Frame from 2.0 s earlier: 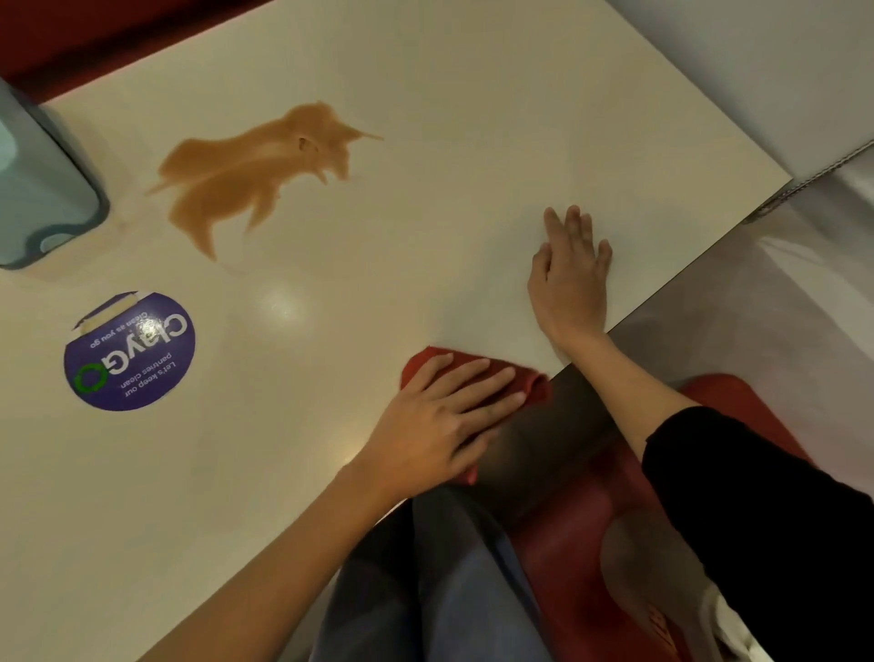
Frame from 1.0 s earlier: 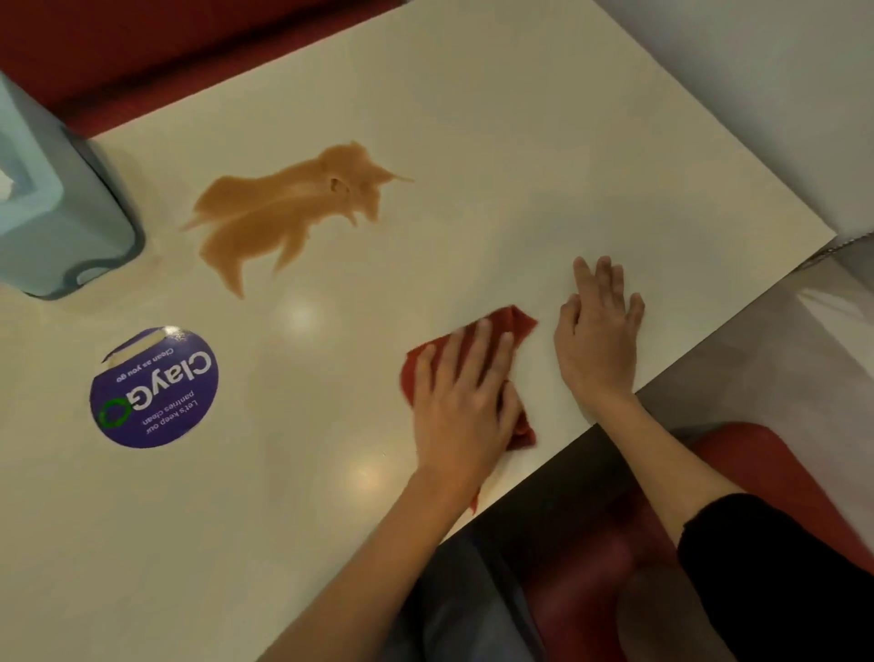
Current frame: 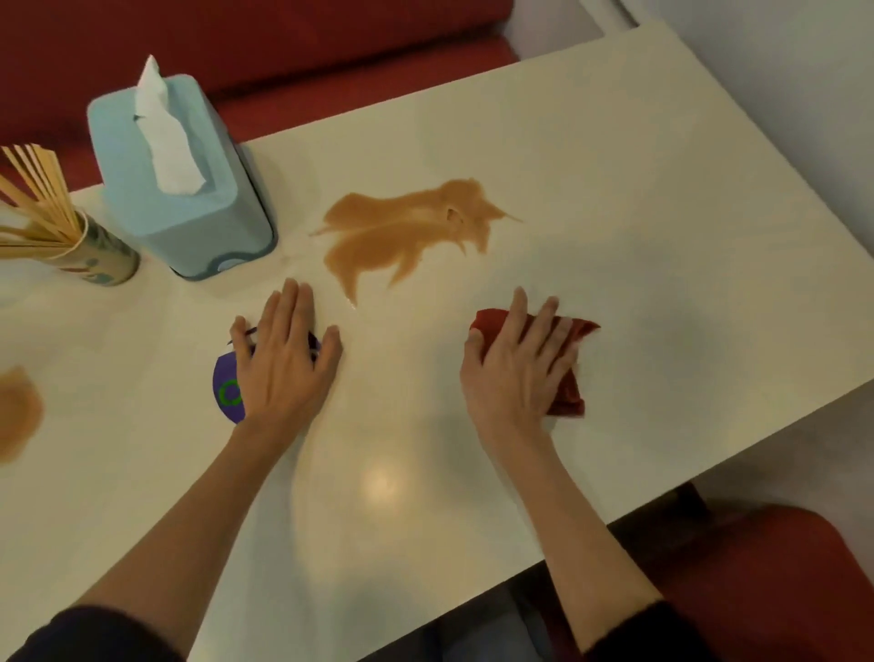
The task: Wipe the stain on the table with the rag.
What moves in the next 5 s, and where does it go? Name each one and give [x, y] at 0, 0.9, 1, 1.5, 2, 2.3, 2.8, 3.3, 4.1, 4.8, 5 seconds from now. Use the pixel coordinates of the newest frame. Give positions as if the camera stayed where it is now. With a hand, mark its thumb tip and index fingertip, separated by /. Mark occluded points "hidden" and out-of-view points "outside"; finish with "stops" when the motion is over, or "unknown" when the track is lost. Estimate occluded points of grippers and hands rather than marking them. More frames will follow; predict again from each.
red rag: [535, 358] [563, 199] [559, 183] [547, 189] [495, 190] [509, 167] [521, 206] [509, 245] [537, 232] [538, 257] [463, 330]
right hand: [475, 335]/[522, 296] [516, 183]/[534, 190] [514, 161]/[532, 169] [514, 194]/[518, 174] [476, 205]/[464, 180] [474, 167]/[483, 145] [497, 203]/[492, 168] [482, 259]/[467, 218] [501, 236]/[507, 199] [506, 249]/[523, 215] [432, 332]/[433, 287]

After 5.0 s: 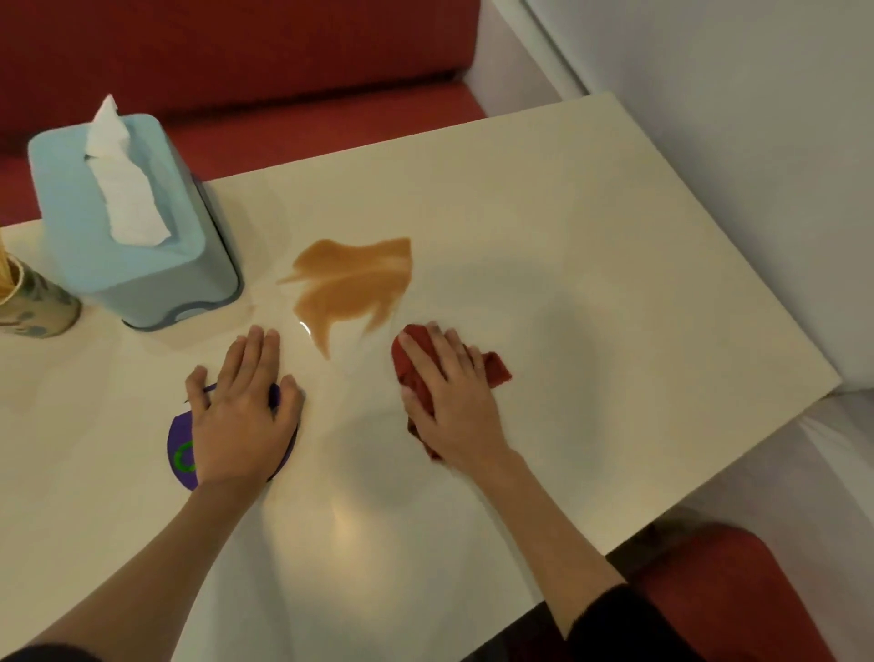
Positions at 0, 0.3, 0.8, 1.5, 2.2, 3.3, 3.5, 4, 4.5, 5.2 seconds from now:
red rag: [440, 382] [548, 395] [469, 491] [459, 551] [450, 540] [552, 313] [516, 217] [492, 248] [451, 273] [431, 279]
right hand: [408, 384]/[409, 338] [523, 391]/[534, 342] [449, 496]/[439, 436] [429, 558]/[426, 498] [431, 568]/[426, 499] [545, 309]/[531, 272] [500, 207]/[511, 178] [490, 249]/[463, 213] [433, 277]/[411, 248] [420, 292]/[398, 265]

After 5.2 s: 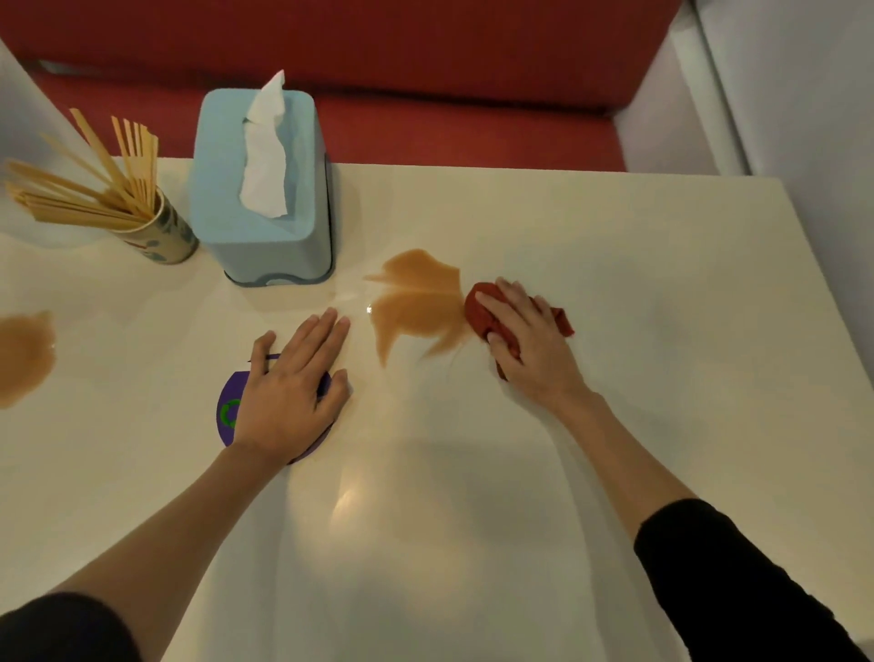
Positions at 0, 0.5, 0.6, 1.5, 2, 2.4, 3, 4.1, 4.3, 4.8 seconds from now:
red rag: [509, 324] [506, 336] [503, 367] [534, 358] [499, 414] [520, 440] [492, 439] [474, 304] [483, 409] [464, 404]
left hand: [340, 372]/[343, 324] [307, 366]/[317, 318] [308, 364]/[320, 317] [304, 365]/[316, 317] [427, 363]/[436, 343] [542, 379]/[527, 406] [507, 421]/[527, 396] [485, 326]/[485, 287] [506, 447]/[509, 397] [473, 444]/[494, 404]
right hand: [493, 333]/[481, 298] [475, 343]/[488, 303] [480, 379]/[482, 335] [501, 352]/[529, 316] [500, 377]/[525, 362] [539, 436]/[564, 370] [613, 436]/[611, 411] [605, 414]/[620, 381] stops

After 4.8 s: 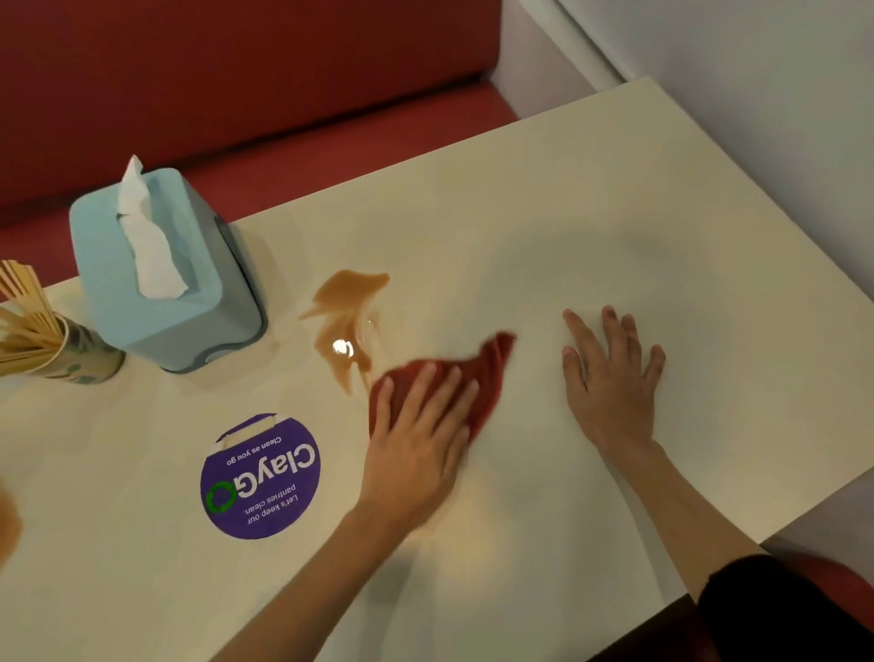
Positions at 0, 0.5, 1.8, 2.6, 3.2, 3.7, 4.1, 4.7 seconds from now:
red rag: [437, 397] [397, 338] [391, 379] [440, 359] [437, 315] [461, 411] [465, 359] [426, 324]
left hand: [460, 430]/[467, 385] [420, 356]/[424, 319] [422, 402]/[427, 365] [468, 387]/[471, 350] [466, 331]/[467, 293] [382, 408]/[387, 361] [254, 407]/[244, 367] [254, 407]/[246, 368]
right hand: [573, 351]/[576, 315] [573, 352]/[575, 315] [574, 353]/[577, 315] [574, 352]/[576, 315] [573, 352]/[574, 313] [556, 350]/[574, 317] [431, 336]/[488, 311] [403, 337]/[403, 287]

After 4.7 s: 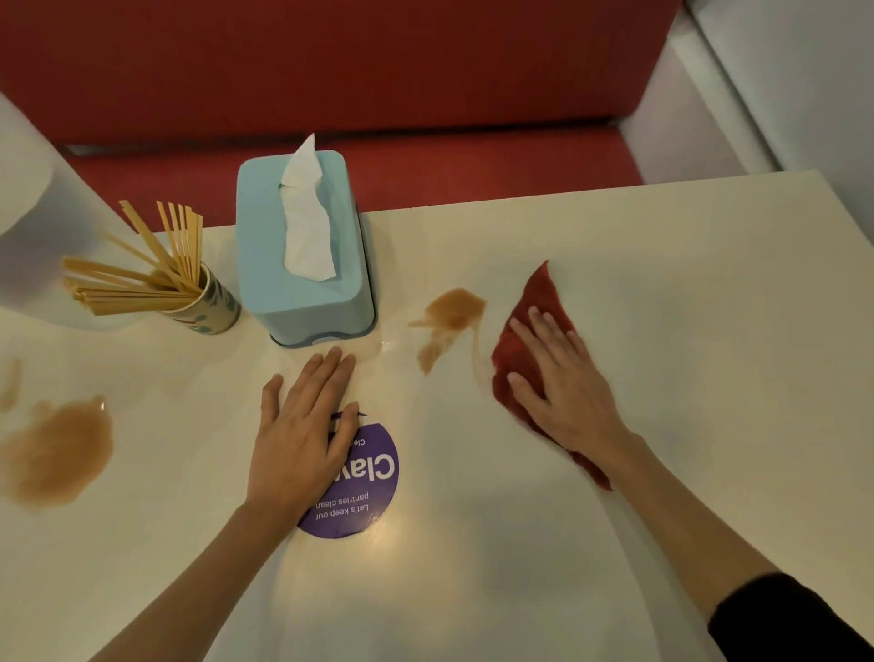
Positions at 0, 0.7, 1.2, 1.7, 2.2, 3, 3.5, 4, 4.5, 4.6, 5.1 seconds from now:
red rag: [542, 371] [515, 340] [463, 322] [431, 320] [459, 329] [449, 441] [464, 386] [588, 419] [584, 556] [631, 503] [389, 402]
left hand: [350, 404]/[348, 360] [353, 403]/[346, 357] [352, 403]/[346, 358] [352, 401]/[347, 358] [352, 402]/[346, 357] [352, 403]/[346, 358] [352, 402]/[346, 357] [349, 398]/[344, 356] [348, 403]/[345, 359] [350, 402]/[347, 358] [332, 397]/[334, 361]
right hand: [509, 376]/[516, 323] [489, 339]/[491, 292] [444, 330]/[420, 285] [395, 292]/[407, 257] [418, 306]/[456, 258] [398, 442]/[419, 366] [415, 366]/[454, 309] [547, 385]/[577, 333] [540, 557]/[536, 476] [581, 489]/[591, 419] [348, 388]/[374, 328]

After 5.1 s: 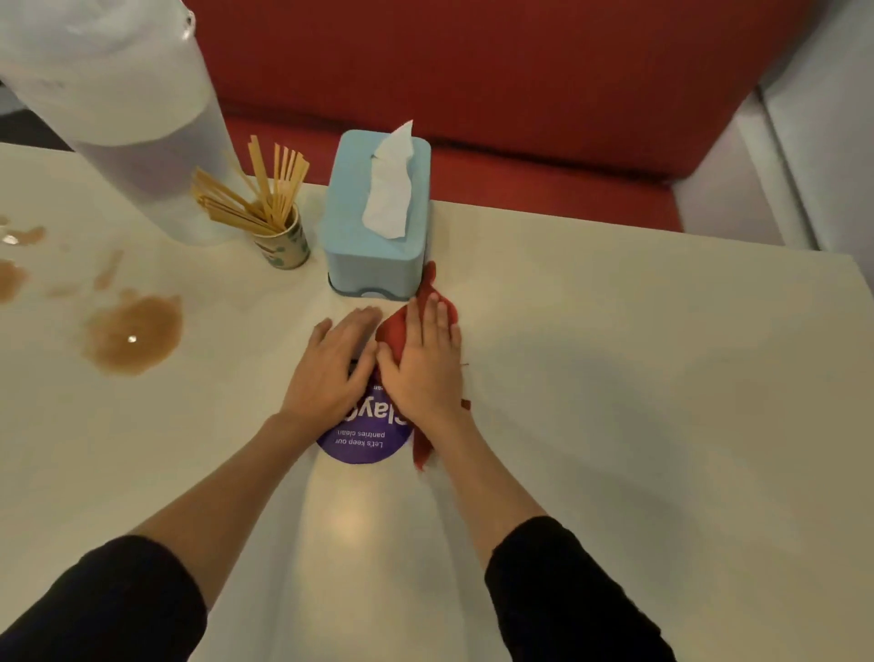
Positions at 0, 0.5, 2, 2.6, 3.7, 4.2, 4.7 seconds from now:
red rag: [421, 358] [430, 346] [306, 511] [297, 482] [104, 474] [127, 457] [123, 364]
left hand: [373, 341]/[380, 313] [275, 359]/[292, 326] [277, 375]/[291, 334] [177, 480]/[210, 439] [137, 478]/[189, 427] [166, 470]/[202, 412] [170, 348]/[166, 304]
right hand: [386, 339]/[420, 295] [404, 318]/[453, 294] [276, 485]/[342, 446] [272, 444]/[332, 409] [297, 393]/[343, 373] stops

